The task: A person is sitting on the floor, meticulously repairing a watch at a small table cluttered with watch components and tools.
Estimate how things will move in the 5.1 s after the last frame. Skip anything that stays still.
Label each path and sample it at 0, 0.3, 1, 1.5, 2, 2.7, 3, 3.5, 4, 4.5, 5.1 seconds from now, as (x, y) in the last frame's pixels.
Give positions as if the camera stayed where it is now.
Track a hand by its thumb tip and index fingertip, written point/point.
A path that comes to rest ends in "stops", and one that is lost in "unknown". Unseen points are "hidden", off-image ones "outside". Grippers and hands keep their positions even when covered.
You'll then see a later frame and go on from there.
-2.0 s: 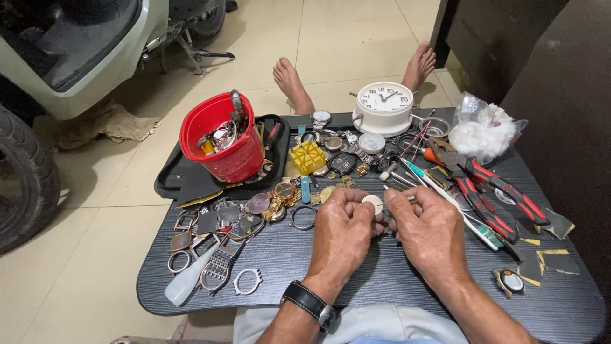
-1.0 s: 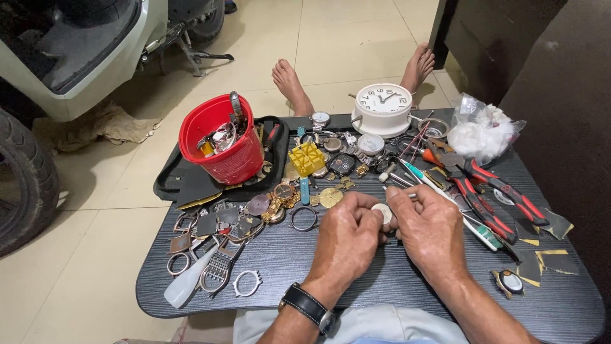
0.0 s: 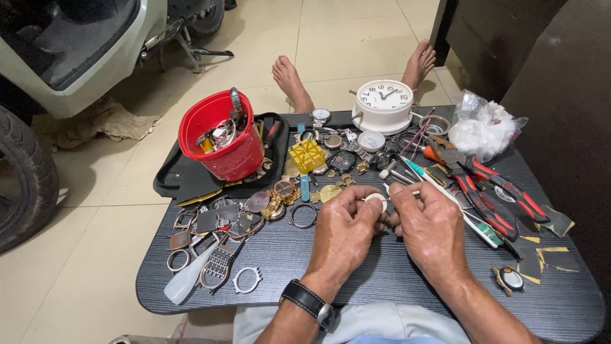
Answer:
left hand: (373, 205)/(378, 195) (375, 203)/(380, 194) (374, 203)/(376, 192) (375, 205)/(379, 196) (377, 210)/(382, 200) (371, 206)/(378, 193) (372, 207)/(380, 199) (373, 208)/(381, 200) (364, 205)/(366, 198) (361, 202)/(367, 191) (362, 201)/(368, 192)

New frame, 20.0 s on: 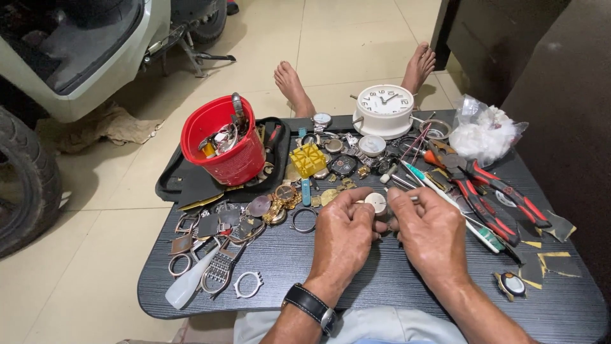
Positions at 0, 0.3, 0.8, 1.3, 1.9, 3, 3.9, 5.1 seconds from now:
right hand: (392, 198)/(393, 209) (393, 196)/(392, 208) (400, 189)/(398, 199) (393, 190)/(392, 200) (395, 191)/(394, 199) (389, 196)/(390, 207) stops

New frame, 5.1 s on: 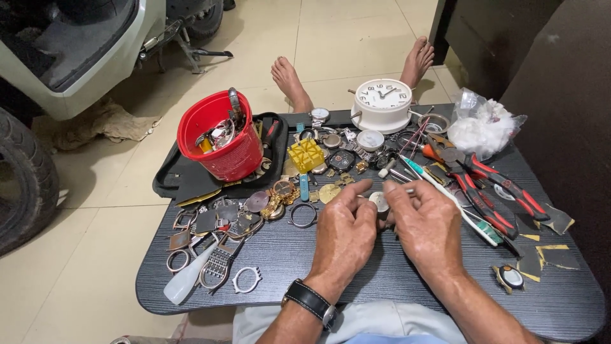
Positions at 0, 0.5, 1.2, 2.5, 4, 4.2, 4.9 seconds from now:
left hand: (370, 207)/(369, 182) (374, 205)/(377, 196) (370, 204)/(368, 184) (371, 208)/(373, 193) stops
right hand: (390, 190)/(389, 201) (396, 184)/(395, 193) (398, 185)/(393, 198) (391, 188)/(391, 200) (390, 200)/(390, 201) stops

